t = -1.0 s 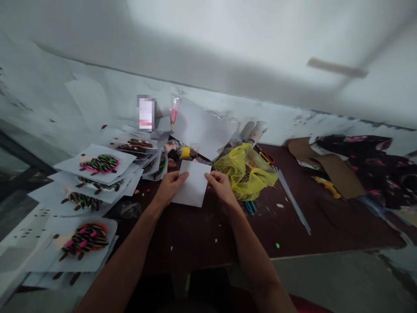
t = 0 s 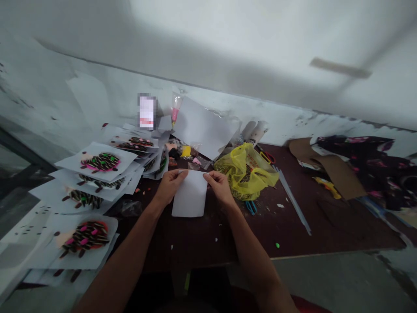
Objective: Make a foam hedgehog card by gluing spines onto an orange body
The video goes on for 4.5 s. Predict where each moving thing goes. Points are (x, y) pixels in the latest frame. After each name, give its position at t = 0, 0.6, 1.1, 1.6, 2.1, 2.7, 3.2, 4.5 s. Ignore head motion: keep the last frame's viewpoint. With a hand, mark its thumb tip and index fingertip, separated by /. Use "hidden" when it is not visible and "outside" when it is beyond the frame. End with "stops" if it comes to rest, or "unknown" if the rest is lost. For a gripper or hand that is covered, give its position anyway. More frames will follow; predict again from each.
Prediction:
folded white paper: (190, 193) (195, 194) (207, 185) (196, 203) (193, 207) (185, 194) (181, 186) (186, 200)
orange pen: hidden hidden hidden hidden hidden hidden (225, 196) (228, 206)
left hand: (191, 171)/(192, 173) (185, 168)/(179, 170) (196, 181)/(193, 180) (191, 171)/(192, 178) (194, 185)/(191, 186) (180, 170)/(178, 176) (172, 164)/(173, 169) (186, 182)/(184, 183)
right hand: (204, 174)/(205, 181) (209, 171)/(209, 179) (219, 168)/(219, 175) (203, 177)/(205, 185) (196, 183)/(199, 191) (196, 187)/(200, 194) (209, 179)/(211, 187) (200, 183)/(199, 185)

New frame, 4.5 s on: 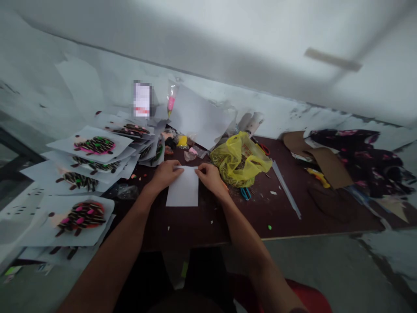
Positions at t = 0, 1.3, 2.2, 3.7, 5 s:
left hand: (183, 169)/(181, 170) (192, 175)/(194, 167) (189, 174)/(190, 164) (197, 178)/(198, 167) (197, 178)/(197, 167)
right hand: (196, 170)/(196, 172) (190, 190)/(189, 182) (192, 203)/(191, 194) (211, 172)/(208, 168) (234, 183)/(232, 183)

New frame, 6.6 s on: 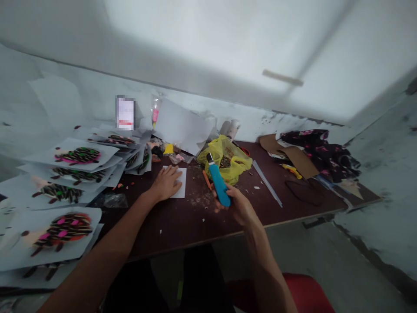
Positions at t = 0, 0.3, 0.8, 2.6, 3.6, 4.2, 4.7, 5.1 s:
folded white paper: (173, 183) (173, 182) (163, 182) (173, 184) (172, 186) (171, 177) stops
blue utility knife: (218, 182) (200, 171) (200, 164) (181, 149) (183, 152) (196, 171) (199, 175) (200, 177)
left hand: (180, 182)/(181, 173) (185, 187)/(180, 171) (174, 176)/(173, 164) (180, 180)/(182, 176) (169, 175)/(176, 171) (174, 170)/(176, 167) (177, 173)/(177, 168) (179, 175)/(183, 170)
right hand: (225, 191)/(215, 188) (198, 185)/(195, 178) (202, 175)/(202, 171) (177, 157)/(178, 158) (183, 159)/(181, 160) (198, 174)/(200, 176) (203, 179)/(207, 177) (203, 180)/(207, 178)

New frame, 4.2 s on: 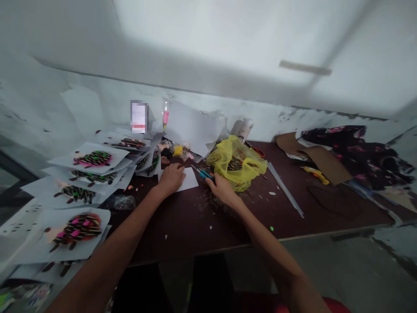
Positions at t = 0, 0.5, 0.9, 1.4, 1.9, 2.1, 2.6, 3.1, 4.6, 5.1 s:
blue utility knife: (204, 174) (208, 178) (208, 180) (209, 181) (210, 181) (210, 181) (210, 182) (210, 182) (211, 185) (208, 187)
left hand: (183, 173)/(185, 170) (185, 176)/(186, 171) (187, 178)/(191, 172) (188, 178)/(194, 173) (186, 177)/(187, 174) (186, 177)/(186, 173) (186, 177)/(184, 172) stops
right hand: (207, 178)/(209, 179) (211, 183)/(216, 181) (211, 184)/(216, 182) (211, 187)/(216, 184) (212, 187)/(217, 184) (212, 187)/(217, 184) (212, 186)/(217, 184) (212, 187)/(217, 184) (214, 190)/(217, 186) (211, 192)/(214, 187)

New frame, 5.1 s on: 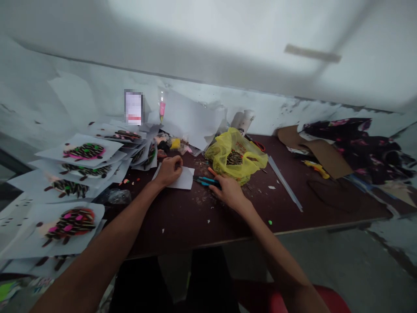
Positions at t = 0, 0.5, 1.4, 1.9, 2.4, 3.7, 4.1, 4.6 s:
blue utility knife: (207, 181) (205, 184) (202, 182) (202, 184) (200, 184) (195, 184) (194, 184) (189, 183)
left hand: (178, 168)/(181, 167) (185, 171)/(189, 165) (185, 171)/(191, 166) (187, 172)/(192, 166) (185, 170)/(191, 165) stops
right hand: (210, 186)/(212, 180) (209, 188)/(210, 183) (208, 186)/(206, 181) (206, 188)/(206, 184) (204, 189)/(205, 187) (198, 188)/(200, 186) (196, 188)/(198, 185) (193, 188)/(196, 185)

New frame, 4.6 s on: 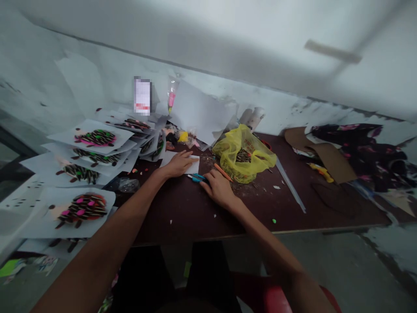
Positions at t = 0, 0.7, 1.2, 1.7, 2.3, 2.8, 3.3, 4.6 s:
folded white paper: (179, 162) (178, 164) (181, 173) (184, 178) (187, 173) stops
blue utility knife: (197, 177) (203, 178) (208, 178) (210, 178) (210, 178) (211, 179) (210, 182) (204, 186)
left hand: (191, 162)/(198, 159) (183, 161)/(191, 155) (183, 158)/(183, 159) (184, 162)/(182, 163) (192, 163)/(195, 156) (196, 168)/(199, 161) stops
right hand: (201, 183)/(203, 180) (207, 182)/(208, 180) (211, 183)/(212, 180) (214, 183)/(215, 180) (214, 183)/(215, 179) (215, 184)/(214, 179) (214, 186)/(213, 182) (210, 189)/(207, 186)

